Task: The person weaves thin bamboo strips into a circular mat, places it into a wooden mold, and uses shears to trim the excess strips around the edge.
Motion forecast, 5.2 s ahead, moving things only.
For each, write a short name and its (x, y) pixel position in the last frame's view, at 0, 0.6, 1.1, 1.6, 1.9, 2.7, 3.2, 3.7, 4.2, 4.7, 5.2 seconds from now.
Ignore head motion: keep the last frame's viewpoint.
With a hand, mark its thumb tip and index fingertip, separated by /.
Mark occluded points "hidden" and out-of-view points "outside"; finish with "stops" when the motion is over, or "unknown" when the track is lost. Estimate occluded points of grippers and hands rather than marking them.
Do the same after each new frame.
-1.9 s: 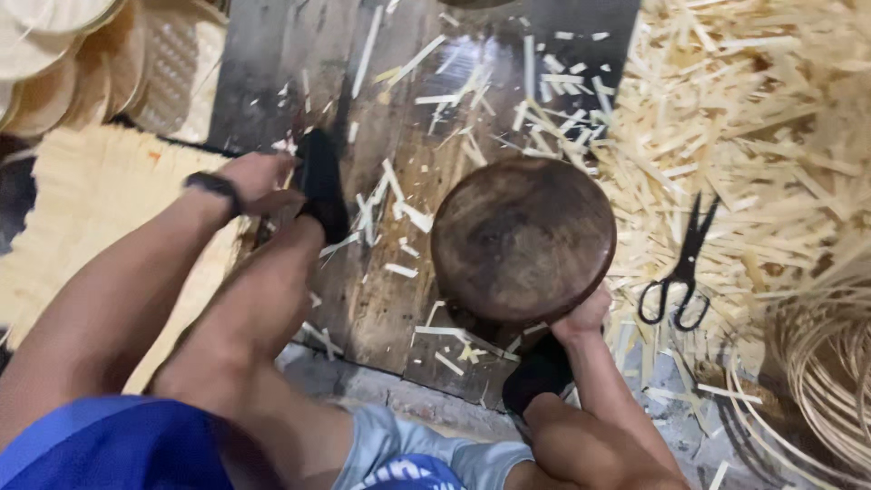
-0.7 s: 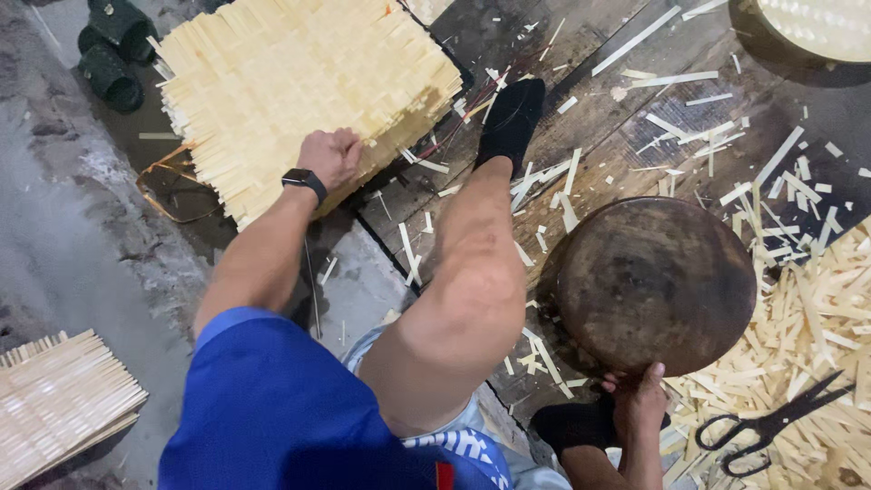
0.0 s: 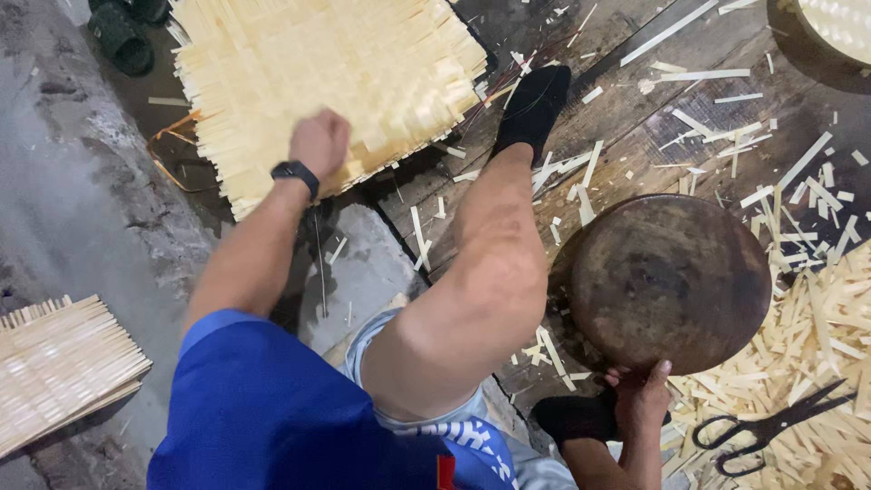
round wooden mold: (670, 283) (682, 350) hidden hidden hidden hidden hidden hidden hidden hidden hidden
woven bamboo mat: (327, 82) (781, 226) (707, 301) (711, 269) (704, 259) (716, 253) (731, 243) (733, 264) stops
bamboo hoop: hidden hidden hidden hidden hidden hidden outside outside outside outside (804, 392)
left hand: (341, 119)/(339, 124) (655, 232)/(657, 229) (611, 282)/(616, 231) (626, 279)/(647, 212) (607, 286)/(664, 298) (606, 306)/(676, 297) (604, 315)/(674, 304) (783, 353)/(786, 291) (847, 211)/(835, 246) (814, 207)/(796, 243) (839, 219)/(785, 250)
right hand: (670, 364)/(634, 358) (706, 409)/(695, 406) (711, 400)/(714, 396) (717, 365)/(725, 363) (732, 349)/(733, 353) (739, 352)/(742, 361) outside outside outside outside outside

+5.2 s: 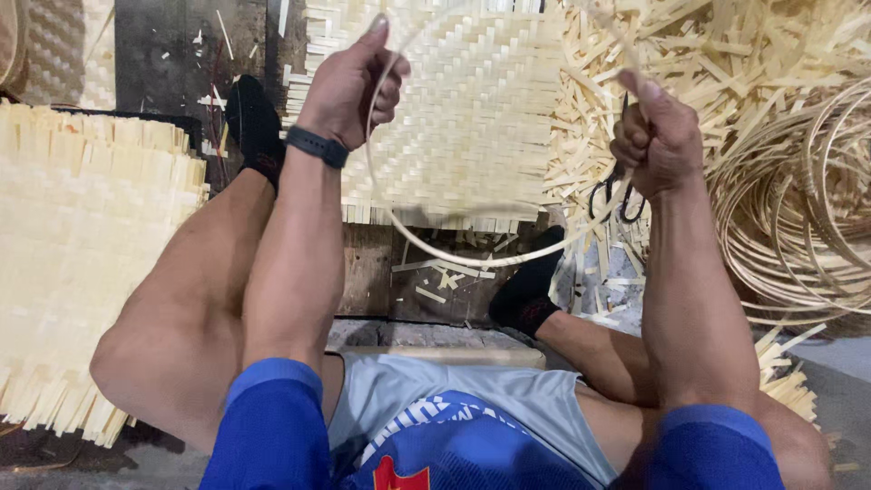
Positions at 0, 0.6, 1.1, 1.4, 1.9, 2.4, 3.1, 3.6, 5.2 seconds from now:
bamboo hoop: (504, 129) (491, 70) (520, 98) (537, 179) (560, 245) (498, 44) (438, 100) (431, 123) (428, 135)
left hand: (381, 20)/(389, 67) (335, 61)/(365, 83) (383, 99)/(417, 98) (458, 75)/(473, 140) (467, 82)/(466, 160) (327, 47)/(373, 53) (326, 92)/(328, 84) (345, 135)/(336, 120) (339, 149)/(329, 141)
right hand: (657, 77)/(621, 77) (654, 62)/(619, 51) (652, 80)/(622, 79) (478, 159)/(494, 84) (469, 149)/(510, 147) (646, 77)/(601, 73) (535, 118)/(543, 102) (516, 125)/(519, 109) (486, 142)/(505, 118)

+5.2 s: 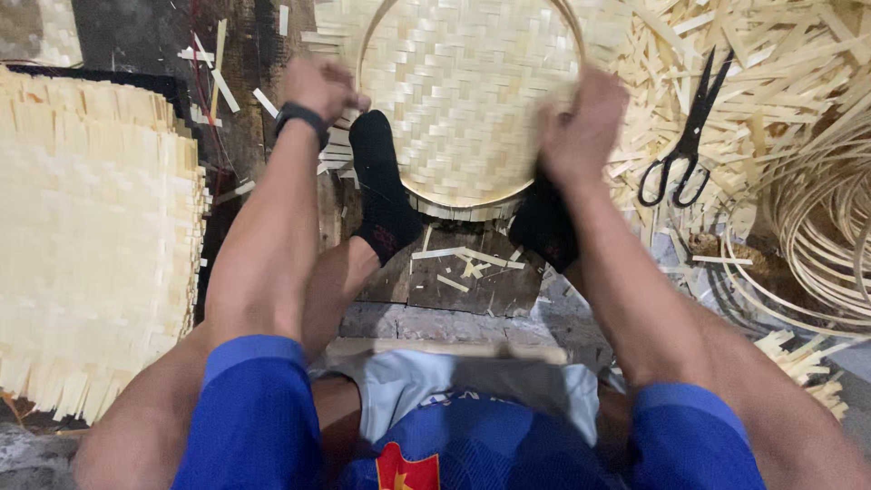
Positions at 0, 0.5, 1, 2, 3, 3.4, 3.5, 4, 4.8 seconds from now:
woven bamboo mat: (465, 93) (487, 48) (491, 19) (486, 26) (465, 67) (468, 85) (485, 78) (510, 77) (595, 53)
bamboo hoop: (472, 90) (492, 82) (485, 81) (484, 87) (482, 98) (464, 80) (477, 65) (478, 77) hidden
left hand: (358, 95)/(345, 81) outside outside outside (367, 30)/(382, 74) (367, 56)/(345, 57) (375, 60)/(355, 61) (372, 26)/(368, 40) (355, 26)/(398, 21)
right hand: (546, 112)/(577, 81) (428, 193)/(428, 142) outside outside outside (665, 105)/(683, 99) (744, 143)/(765, 145) (574, 127)/(586, 121) (642, 86)/(623, 90)

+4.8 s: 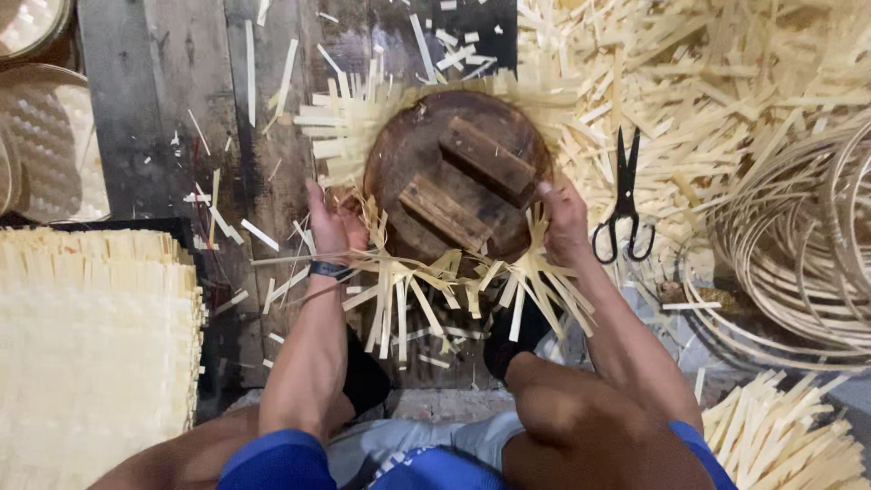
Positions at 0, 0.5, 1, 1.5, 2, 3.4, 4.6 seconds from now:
round wooden mold: (456, 174) (469, 201) (467, 205) (460, 199) (460, 200) (444, 193) (437, 193)
woven bamboo mat: (449, 184) (458, 209) (459, 210) (454, 205) (452, 207) (439, 201) (430, 200)
black shears: (625, 201) (629, 203) (637, 216) (560, 224) (594, 239) (598, 232) (598, 232)
left hand: (306, 182)/(346, 167) (492, 141)/(487, 85) (495, 156)/(485, 127) (479, 228)/(442, 185) (470, 231)/(453, 194) (466, 231)/(444, 186) (243, 154)/(250, 151)
right hand: (546, 178)/(538, 182) (607, 247)/(643, 230) (614, 266)/(623, 262) (558, 250)/(586, 259) (581, 261)/(604, 266) unknown

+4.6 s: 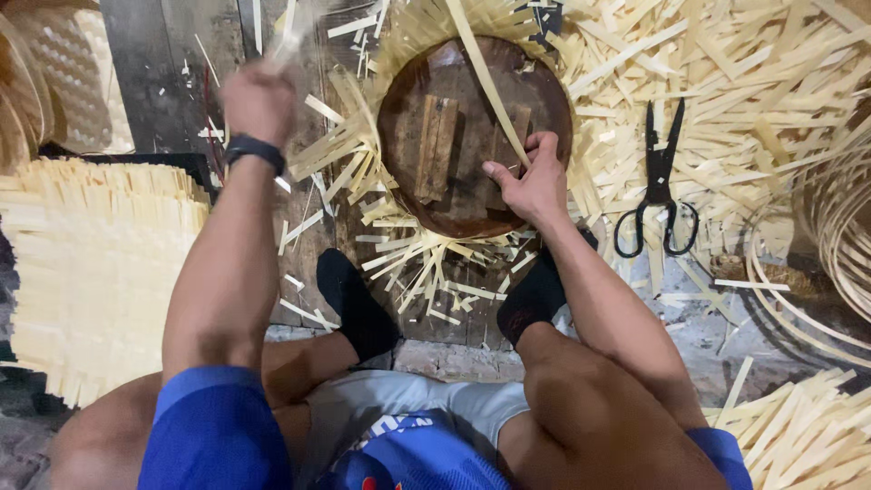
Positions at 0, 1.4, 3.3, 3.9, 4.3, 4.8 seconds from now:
round wooden mold: (474, 136) (472, 135) (490, 143) (503, 138) (492, 140) (493, 135)
woven bamboo mat: (465, 144) (462, 145) (482, 153) (494, 146) (485, 141) (486, 135)
black shears: (659, 188) (659, 188) (659, 188) (659, 188) (667, 196) (681, 192)
long bamboo strip: (490, 84) (486, 103) (792, 267) hidden hidden hidden
left hand: (269, 84)/(276, 80) (319, 120)/(331, 118) (640, 341)/(642, 259) (542, 172)/(516, 107) (540, 184)/(512, 115) (535, 190)/(523, 114)
right hand: (487, 166)/(532, 145) (484, 168)/(530, 143) (726, 292)/(715, 288) (688, 400)/(695, 402) (637, 240)/(669, 225) (663, 242)/(699, 234)

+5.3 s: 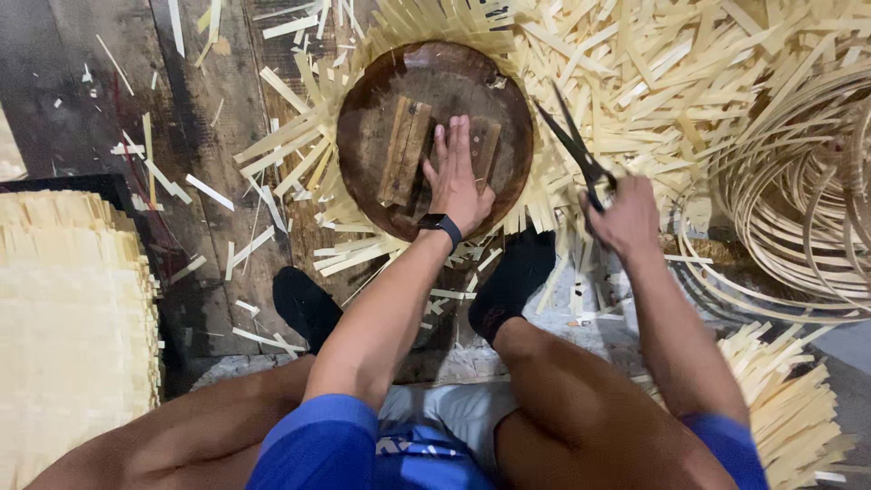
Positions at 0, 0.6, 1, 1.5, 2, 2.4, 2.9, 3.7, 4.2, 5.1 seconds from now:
round wooden mold: (435, 142) (449, 145) (460, 150) (457, 154) (455, 157) (451, 165) (451, 162) (440, 167) (437, 173) (421, 167)
woven bamboo mat: (429, 144) (440, 144) (453, 146) (452, 151) (451, 154) (449, 161) (449, 159) (438, 166) (434, 171) (421, 164)
black shears: (587, 163) (558, 112) (574, 118) (567, 110) (554, 103) (567, 126) (542, 110) (558, 120) (552, 131) (563, 118)
left hand: (485, 188)/(462, 118) (482, 206)/(475, 127) (473, 222)/(490, 147) (452, 224)/(487, 174) (431, 218)/(476, 190) (503, 141)/(403, 142) (503, 170)/(418, 124) (477, 225)/(452, 129) (452, 241)/(469, 154) (452, 225)/(434, 180)
right hand: (579, 196)/(613, 194) (556, 148)/(589, 140) (562, 152)/(601, 151) (563, 138)/(591, 131) (555, 135)/(590, 125) (558, 151)/(596, 147) (558, 139)/(578, 135) (577, 155)/(601, 144) (573, 161)/(599, 157) (585, 167)/(606, 164)

